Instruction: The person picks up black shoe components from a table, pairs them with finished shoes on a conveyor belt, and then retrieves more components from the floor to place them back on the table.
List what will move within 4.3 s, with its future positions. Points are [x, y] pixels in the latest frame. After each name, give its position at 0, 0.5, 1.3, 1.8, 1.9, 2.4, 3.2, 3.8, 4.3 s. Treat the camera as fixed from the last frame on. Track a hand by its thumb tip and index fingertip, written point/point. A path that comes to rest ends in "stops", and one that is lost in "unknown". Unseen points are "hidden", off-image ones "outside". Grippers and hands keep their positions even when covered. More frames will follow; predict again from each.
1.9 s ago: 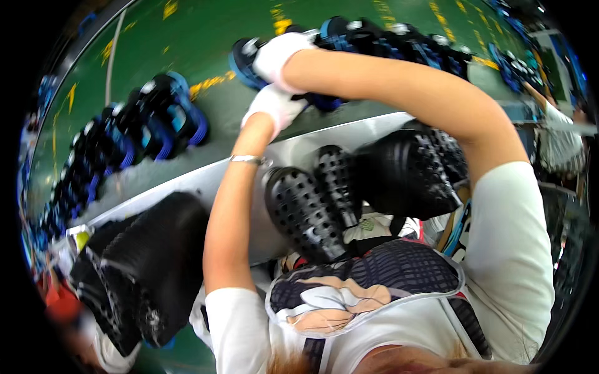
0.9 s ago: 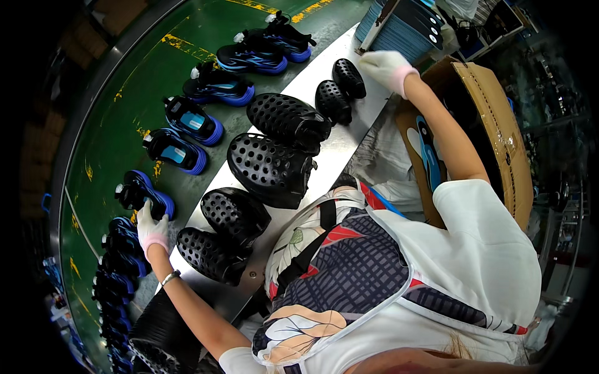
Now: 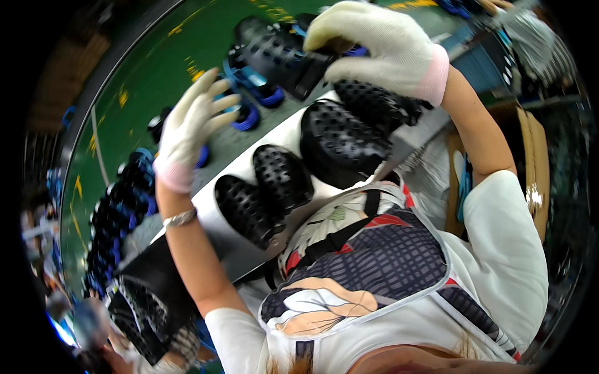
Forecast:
black and blue sneaker: [234, 108] [234, 108] [220, 100] [219, 102] [220, 101] [213, 104] [191, 119] [165, 135] [165, 135]
black perforated shoe insert: [278, 56] [191, 101] [236, 100] hidden hidden hidden hidden hidden hidden
black perforated shoe insert: hidden hidden [403, 89] hidden hidden hidden [431, 87] [195, 119] [194, 129]
left hand: [204, 93]/[215, 74] [178, 98]/[183, 81] [241, 119]/[243, 111] [253, 123]/[250, 113] [254, 124]/[251, 118] [242, 122]/[238, 125] [198, 134]/[188, 119] [167, 106]/[205, 79] [196, 96]/[213, 95]
right hand: [327, 80]/[312, 44] [221, 108]/[232, 78] [242, 87]/[264, 78] [232, 104]/[231, 98] [223, 100]/[226, 97] [231, 95]/[236, 85] [435, 107]/[435, 84] [248, 114]/[224, 81] [228, 127]/[249, 106]

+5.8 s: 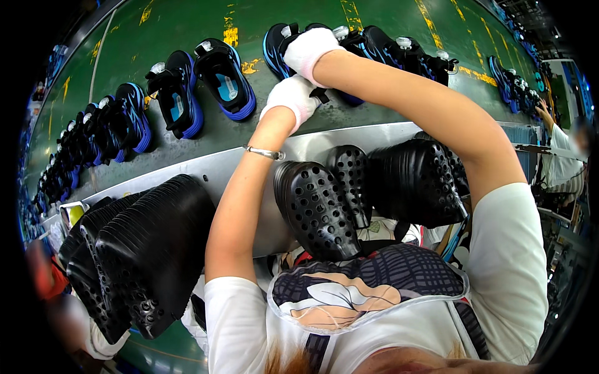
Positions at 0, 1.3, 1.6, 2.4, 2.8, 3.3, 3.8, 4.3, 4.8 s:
black and blue sneaker: [285, 58] [255, 52] stops
black and blue sneaker: [339, 54] [339, 54] [321, 63] [300, 87] stops
black perforated shoe insert: hidden [465, 152] [464, 149] [487, 137] [388, 85] [343, 71] [379, 70] [387, 62] [320, 44]
black perforated shoe insert: hidden hidden hidden hidden hidden hidden hidden [507, 132] [475, 162]
left hand: [319, 98]/[311, 90] [321, 92]/[329, 68] [309, 92]/[304, 85] [316, 76]/[316, 62] [381, 59]/[399, 61] [339, 54]/[344, 51] [372, 36]/[372, 42] [390, 14]/[399, 19] [321, 3]/[338, 25]
right hand: [311, 66]/[304, 60] [466, 165]/[471, 154] [464, 166]/[469, 156] [486, 152]/[496, 143] [418, 126]/[420, 98] [378, 108]/[381, 78] [412, 110]/[421, 84] [461, 132]/[472, 111] [467, 172]/[472, 167]

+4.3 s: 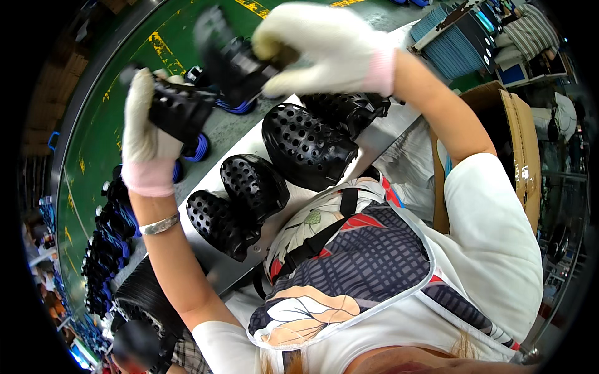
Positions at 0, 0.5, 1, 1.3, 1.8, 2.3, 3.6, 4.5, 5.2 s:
black and blue sneaker: [189, 140] [189, 140] [189, 140] [189, 140] [189, 140] [175, 130] [168, 138] [153, 156] [153, 156]
black and blue sneaker: [220, 92] [220, 92] [220, 92] [220, 92] [220, 92] [220, 92] [220, 92] [191, 110] [191, 109]
black perforated shoe insert: [171, 105] [156, 119] [165, 132] [152, 147] [187, 138] [172, 127] hidden hidden hidden
black perforated shoe insert: [229, 58] [403, 78] hidden hidden hidden [409, 71] [409, 71] [409, 71] [414, 70]
left hand: [134, 86]/[151, 72] [129, 101]/[161, 92] [140, 122]/[153, 101] [136, 148]/[136, 124] [190, 155]/[179, 146] [206, 135]/[200, 127] [185, 156]/[174, 150] [207, 108]/[201, 122] [202, 110]/[203, 120]
right hand: [272, 86]/[275, 52] [412, 93]/[415, 84] [211, 110]/[219, 85] [176, 154]/[192, 123] [193, 136]/[213, 116] [181, 122]/[196, 107] [188, 103]/[186, 89] [404, 101]/[405, 86] [403, 93]/[412, 84]

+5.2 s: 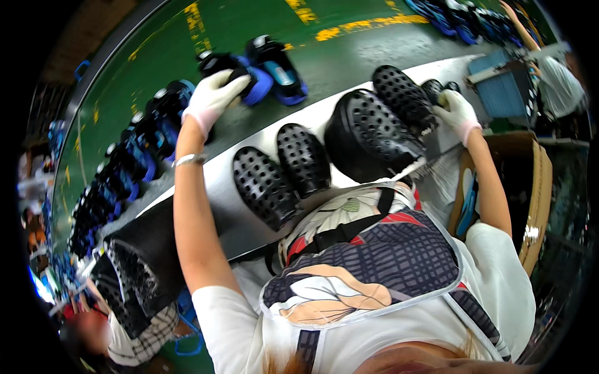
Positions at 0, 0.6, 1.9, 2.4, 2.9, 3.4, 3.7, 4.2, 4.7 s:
black and blue sneaker: [234, 77] [238, 86] [221, 100] [204, 93] [207, 93] [201, 95] stops
black perforated shoe insert: [452, 92] [458, 95] [195, 88] [223, 98] hidden hidden hidden hidden hidden
left hand: [247, 80]/[243, 90] [250, 103]/[245, 97] [184, 96]/[207, 71] [248, 115]/[236, 104] [250, 105]/[242, 101] [253, 102]/[246, 104] [252, 107]/[247, 103] [230, 112]/[224, 112] [211, 112]/[199, 97]
right hand: [435, 110]/[444, 103] [440, 111]/[447, 102] [235, 95]/[233, 63] [261, 93]/[273, 71] [224, 91]/[233, 78] [219, 98]/[222, 92] [210, 96]/[211, 91] [377, 29]/[374, 17] [458, 116]/[460, 105]

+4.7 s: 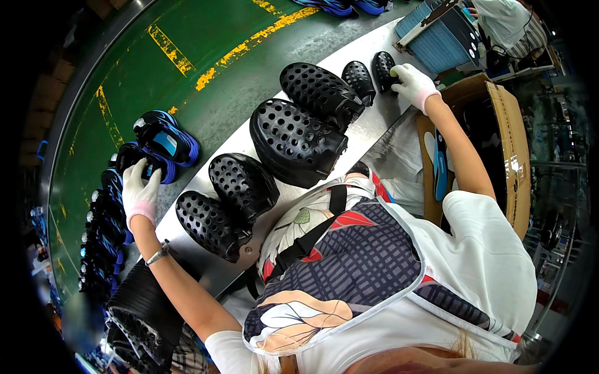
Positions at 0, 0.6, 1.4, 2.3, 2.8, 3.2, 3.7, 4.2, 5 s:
black and blue sneaker: [142, 164] [123, 182] [123, 182] [123, 182] [123, 182] [123, 182] [123, 182] hidden hidden
black and blue sneaker: [167, 138] [167, 138] [167, 138] [141, 150] [149, 144] [150, 150] [141, 154] [140, 163] [142, 172]
black perforated shoe insert: [384, 71] [168, 108] [95, 222] hidden hidden hidden hidden hidden hidden
left hand: [156, 171]/[144, 160] [138, 144]/[149, 124] [107, 175]/[121, 156] [179, 153]/[174, 146] [187, 152]/[179, 151] [172, 151]/[168, 157] [163, 154]/[157, 159] [158, 167]/[145, 167] [161, 187]/[145, 187]
right hand: [395, 88]/[394, 75] [251, 78]/[222, 60] [132, 172]/[141, 151] [147, 148]/[156, 133] [157, 153]/[150, 146] [254, 38]/[255, 27] [365, 81]/[370, 63] [363, 102]/[358, 93] [360, 104]/[357, 94]

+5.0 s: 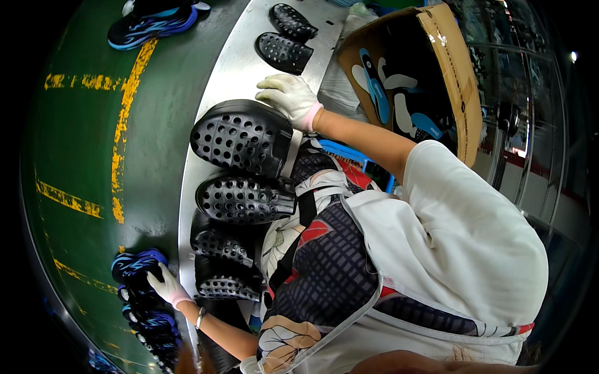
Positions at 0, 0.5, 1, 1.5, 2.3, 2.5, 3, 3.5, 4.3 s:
blue-framed chair with wooden seat: [356, 164] [356, 164] [356, 164] [356, 164] [418, 219] [410, 222] [407, 231] [408, 250] [397, 246]
left hand: [160, 264]/[149, 271] [156, 266]/[144, 271] [153, 275]/[135, 274] [127, 138]/[97, 65] [437, 119]/[457, 108] [430, 110]/[455, 107] [441, 92]/[457, 97] [436, 89]/[454, 94] [426, 84]/[447, 81]
right hand: [268, 105]/[261, 96] [272, 101]/[264, 95] [271, 99]/[261, 90] [380, 166]/[372, 159] [404, 220]/[407, 218] [399, 216]/[400, 214] [397, 221]/[396, 217] [395, 247]/[394, 246] [389, 254]/[386, 254]

